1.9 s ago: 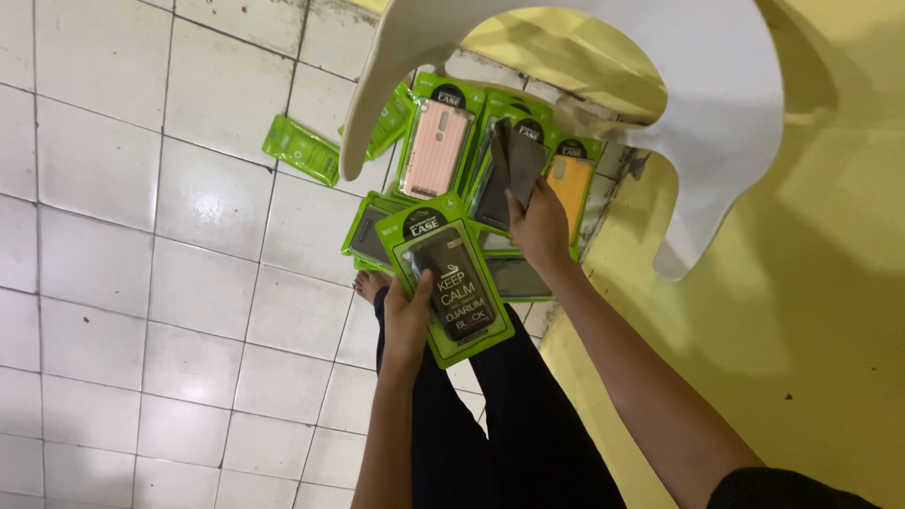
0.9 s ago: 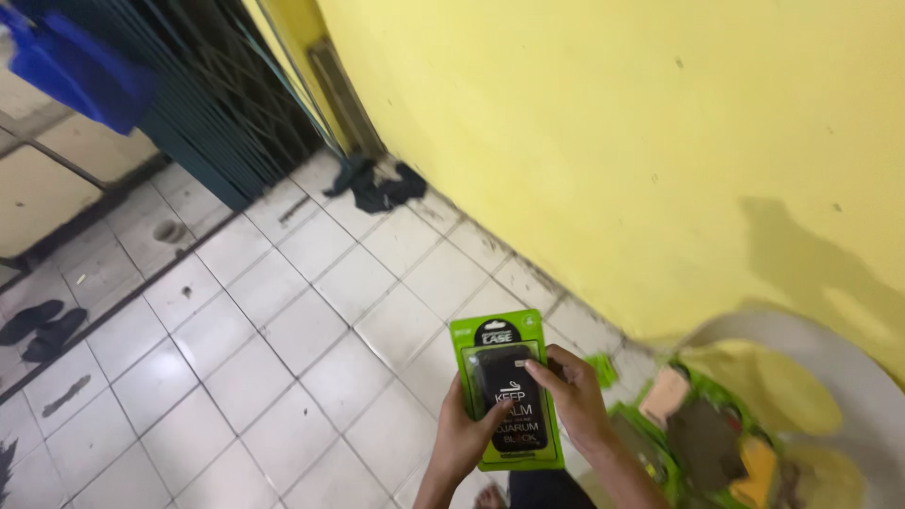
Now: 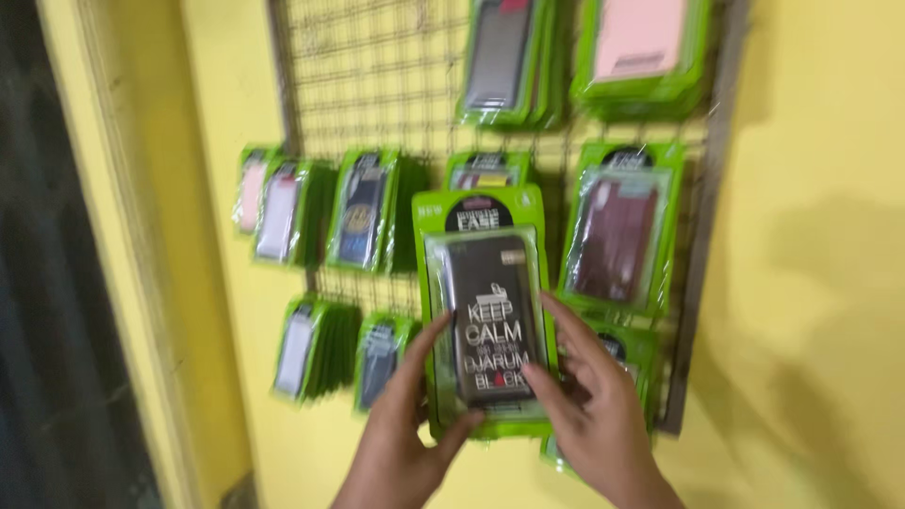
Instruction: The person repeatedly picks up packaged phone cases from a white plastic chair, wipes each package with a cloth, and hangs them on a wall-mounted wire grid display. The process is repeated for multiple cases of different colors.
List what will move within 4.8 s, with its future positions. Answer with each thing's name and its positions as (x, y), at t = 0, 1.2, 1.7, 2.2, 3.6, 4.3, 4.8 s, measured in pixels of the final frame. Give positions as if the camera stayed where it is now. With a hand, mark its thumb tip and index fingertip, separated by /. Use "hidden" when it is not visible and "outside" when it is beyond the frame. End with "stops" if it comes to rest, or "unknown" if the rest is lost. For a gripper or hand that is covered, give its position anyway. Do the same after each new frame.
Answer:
packaged black Keep Calm phone case: (488, 314) outside (426, 8) hidden hidden hidden hidden
left hand: (476, 421)/(446, 322) (434, 73)/(446, 29) (440, 169)/(446, 132) outside outside outside unknown
right hand: (528, 372)/(546, 299) (472, 37)/outside (538, 168)/(556, 116) outside outside unknown

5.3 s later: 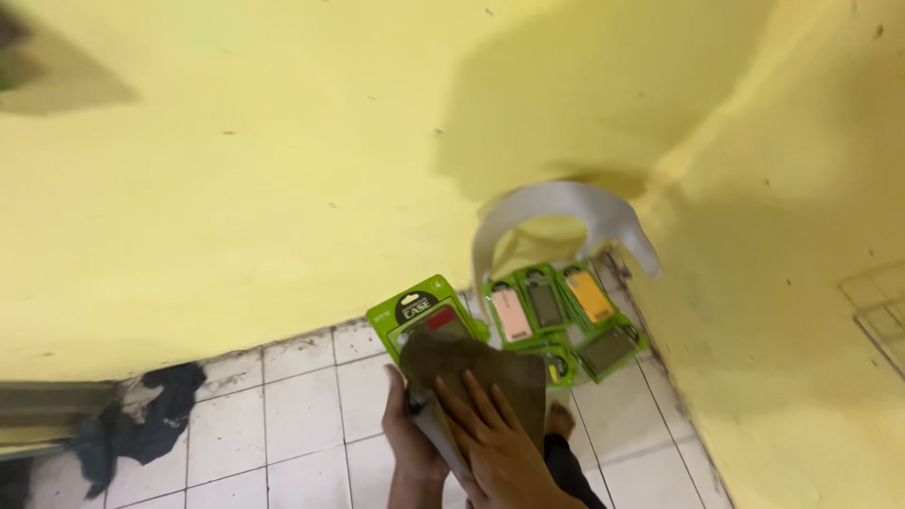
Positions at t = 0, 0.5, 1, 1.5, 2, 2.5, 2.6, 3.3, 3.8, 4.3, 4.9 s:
packaged gray phone case with red sticker: (427, 334) (473, 416) (407, 375) (495, 354) (515, 328) (502, 336) (520, 349) (524, 387) (459, 411) outside outside
dark gray-brown wiping cloth: (474, 389) (536, 356) (451, 405) (508, 372) (585, 278) (559, 352) (575, 327) (536, 322) (588, 341) stops
left hand: (384, 375)/(432, 349) (434, 397)/(423, 357) (339, 419)/(421, 372) (496, 381)/(509, 360) (511, 354)/(498, 319) (494, 361)/(509, 346) (500, 364)/(508, 349) (502, 395)/(510, 386) (433, 425)/(440, 406) outside/(188, 499) outside
right hand: (457, 467)/(442, 400) (527, 406)/(523, 366) (403, 503)/(394, 421) (479, 445)/(493, 375) (590, 345)/(599, 296) (562, 391)/(540, 361) (588, 341)/(583, 317) (544, 354)/(548, 337) (455, 370)/(450, 361) (254, 479)/(240, 468) outside

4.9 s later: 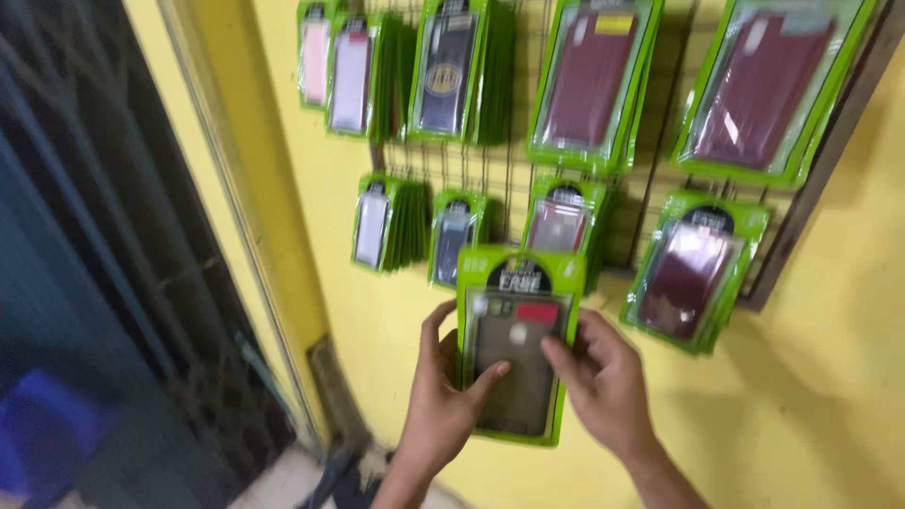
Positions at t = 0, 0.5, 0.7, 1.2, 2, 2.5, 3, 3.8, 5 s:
packaged gray phone case with red sticker: (516, 346) outside outside outside outside hidden hidden hidden hidden
left hand: (505, 362)/(457, 298) outside outside outside outside (678, 479)/(719, 462) outside outside outside
right hand: (546, 342)/(549, 313) outside outside outside outside outside outside outside outside

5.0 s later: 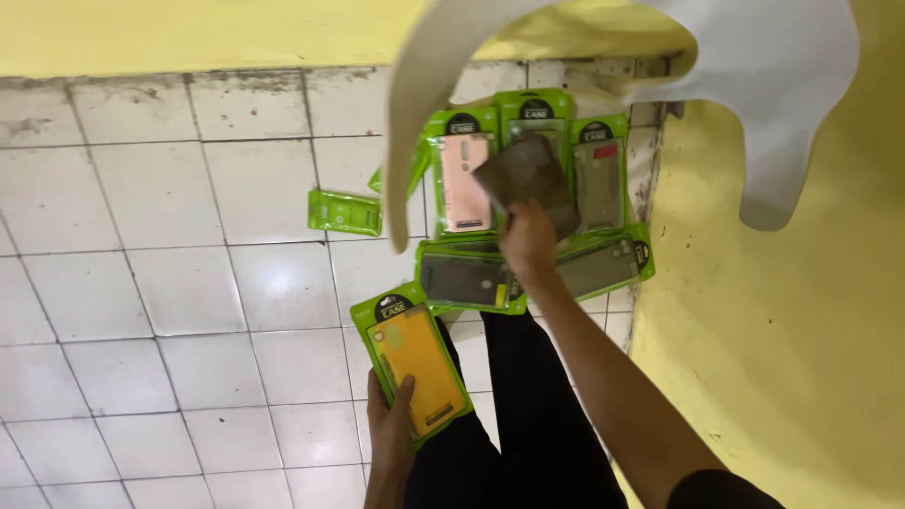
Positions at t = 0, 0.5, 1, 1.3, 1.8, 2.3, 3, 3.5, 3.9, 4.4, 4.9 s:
packaged orange phone case: (413, 363) outside (67, 441) (233, 491) outside (146, 354) (470, 370) (452, 395) (395, 489) outside outside
dark gray-brown wiping cloth: (527, 184) outside outside hidden hidden hidden (565, 247) (508, 216) (520, 261) stops
left hand: (408, 379)/(391, 360) outside/(381, 446) outside outside unknown
right hand: (510, 215)/(509, 212) outside outside unknown

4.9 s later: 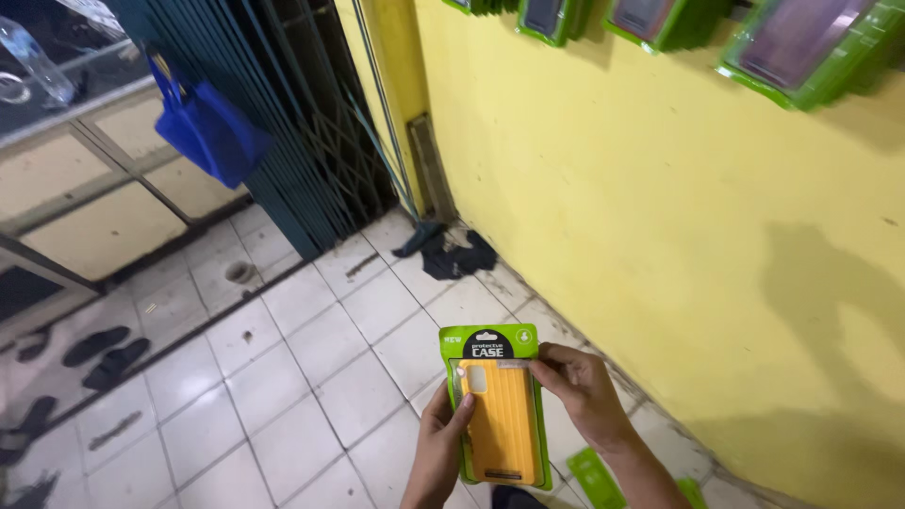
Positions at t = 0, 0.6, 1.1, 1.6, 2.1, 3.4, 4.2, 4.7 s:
packaged orange phone case: (496, 407) (494, 269) (517, 156) outside outside hidden hidden hidden
left hand: (469, 395)/(472, 371) (476, 261)/(481, 249) (496, 147)/(508, 131) outside outside outside outside outside
right hand: (533, 368)/(521, 363) (529, 229)/(524, 239) (534, 169)/(541, 162) outside outside outside outside outside

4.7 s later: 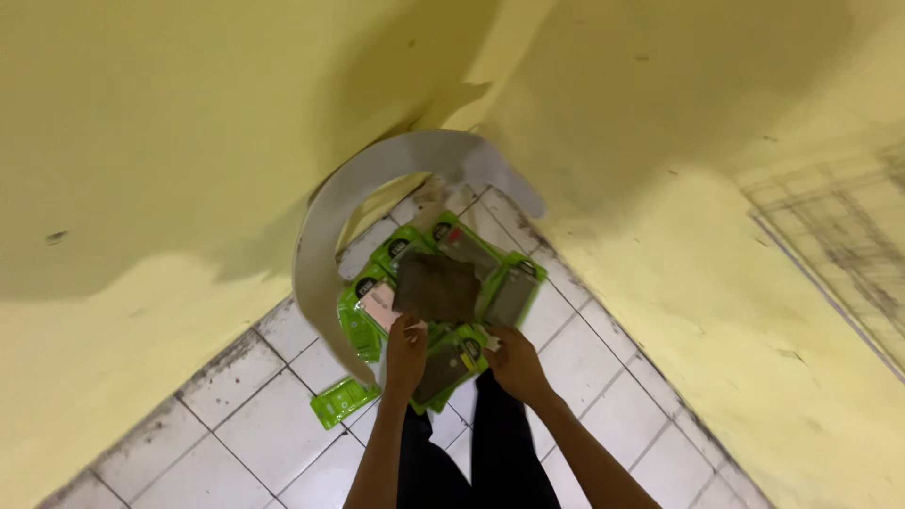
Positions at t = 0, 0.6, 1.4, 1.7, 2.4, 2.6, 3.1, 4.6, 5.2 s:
packaged pink ribbed phone case: (380, 304) (397, 289) (507, 424) outside outside outside outside (475, 419) outside
dark gray-brown wiping cloth: (436, 287) (437, 271) (439, 374) outside outside outside outside (427, 301) (437, 389)
left hand: (424, 326)/(413, 311) (418, 302)/(382, 306) (471, 418)/(474, 378) outside outside outside outside (458, 420)/(444, 419) outside
right hand: (485, 348)/(488, 326) (455, 280)/(456, 241) (463, 408)/(431, 381) outside outside outside outside (465, 328)/(461, 303) outside

